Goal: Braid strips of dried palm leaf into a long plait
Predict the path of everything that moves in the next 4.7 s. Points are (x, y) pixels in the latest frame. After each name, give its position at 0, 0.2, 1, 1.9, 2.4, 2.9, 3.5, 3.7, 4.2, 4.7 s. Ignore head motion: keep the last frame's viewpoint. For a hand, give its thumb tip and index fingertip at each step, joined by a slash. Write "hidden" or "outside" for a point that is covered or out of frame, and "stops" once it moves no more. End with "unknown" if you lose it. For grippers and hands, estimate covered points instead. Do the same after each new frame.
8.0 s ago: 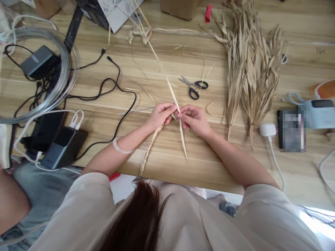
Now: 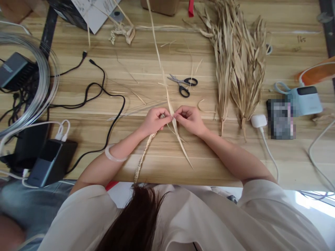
long palm leaf strip: (165, 84) (168, 83) (157, 88) (184, 104) (182, 137) (165, 100) (153, 86) (150, 86) (201, 92) (186, 67)
thin palm leaf offcut: hidden hidden hidden (237, 84) (277, 78) outside outside stops
left hand: (174, 118)/(169, 121) (175, 118)/(170, 120) (176, 116)/(170, 120) (172, 118)/(167, 120) (173, 120)/(168, 123) (175, 120)/(170, 123) (171, 112)/(166, 116) (170, 111)/(165, 115) (173, 113)/(168, 115) (173, 111)/(170, 114)
right hand: (172, 115)/(176, 119) (174, 114)/(177, 118) (174, 117)/(177, 120) (266, 62)/(257, 96) unknown

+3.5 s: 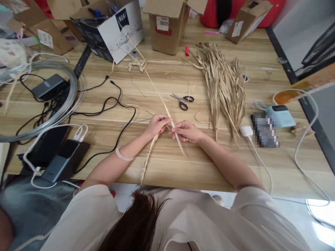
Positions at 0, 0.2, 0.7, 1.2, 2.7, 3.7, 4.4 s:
braided palm leaf plait: (149, 155) (149, 151) (150, 151) (150, 151) (151, 144) (150, 149) (149, 150)
long palm leaf strip: (161, 99) (159, 99) (197, 105) (185, 87) (206, 113) (213, 98) (223, 103)
left hand: (174, 119)/(170, 123) (173, 118)/(169, 122) (175, 120)/(171, 122) (176, 118)/(173, 121) (164, 105)/(169, 115) (170, 112)/(169, 117) (170, 113)/(170, 117)
right hand: (171, 131)/(171, 136) (175, 134)/(171, 137) (194, 106)/(194, 109) (189, 111)/(184, 116) (203, 105)/(189, 107) (246, 83)/(237, 84) (293, 85)/(285, 86)

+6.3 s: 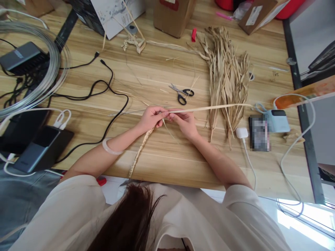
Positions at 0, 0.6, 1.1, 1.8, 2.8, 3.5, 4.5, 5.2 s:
braided palm leaf plait: (141, 148) (144, 145) (143, 145) (143, 146) (145, 145) stops
long palm leaf strip: (212, 107) (218, 136) (208, 146) (202, 155) (203, 154) stops
left hand: (170, 113)/(169, 116) (172, 120)/(175, 112) (172, 123)/(174, 110) (169, 123)/(176, 109) (170, 118)/(172, 102) (169, 119)/(174, 109) (170, 118)/(171, 115) (171, 119)/(169, 119)
right hand: (170, 115)/(168, 113) (179, 108)/(180, 109) (171, 120)/(173, 123) (169, 123)/(168, 127) (170, 123)/(167, 123) (171, 120)/(170, 123) stops

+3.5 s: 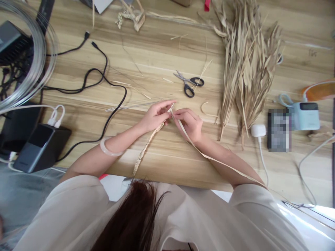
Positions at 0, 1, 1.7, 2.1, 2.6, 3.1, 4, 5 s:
long palm leaf strip: (214, 159) (213, 159) (214, 158) (214, 158) (217, 152) (218, 148) (215, 157) (216, 152)
left hand: (174, 115)/(179, 104) (175, 115)/(176, 110) (176, 116)/(173, 115) (176, 117)/(174, 115) (174, 113)/(172, 109) (173, 112)/(173, 108) (175, 118)/(176, 110) (175, 117)/(176, 108)
right hand: (175, 117)/(174, 121) (176, 116)/(176, 120) (176, 116)/(176, 120) (176, 117)/(176, 120) (172, 116)/(172, 115) (174, 114)/(173, 114) (174, 115)/(174, 118) (173, 116)/(172, 116)

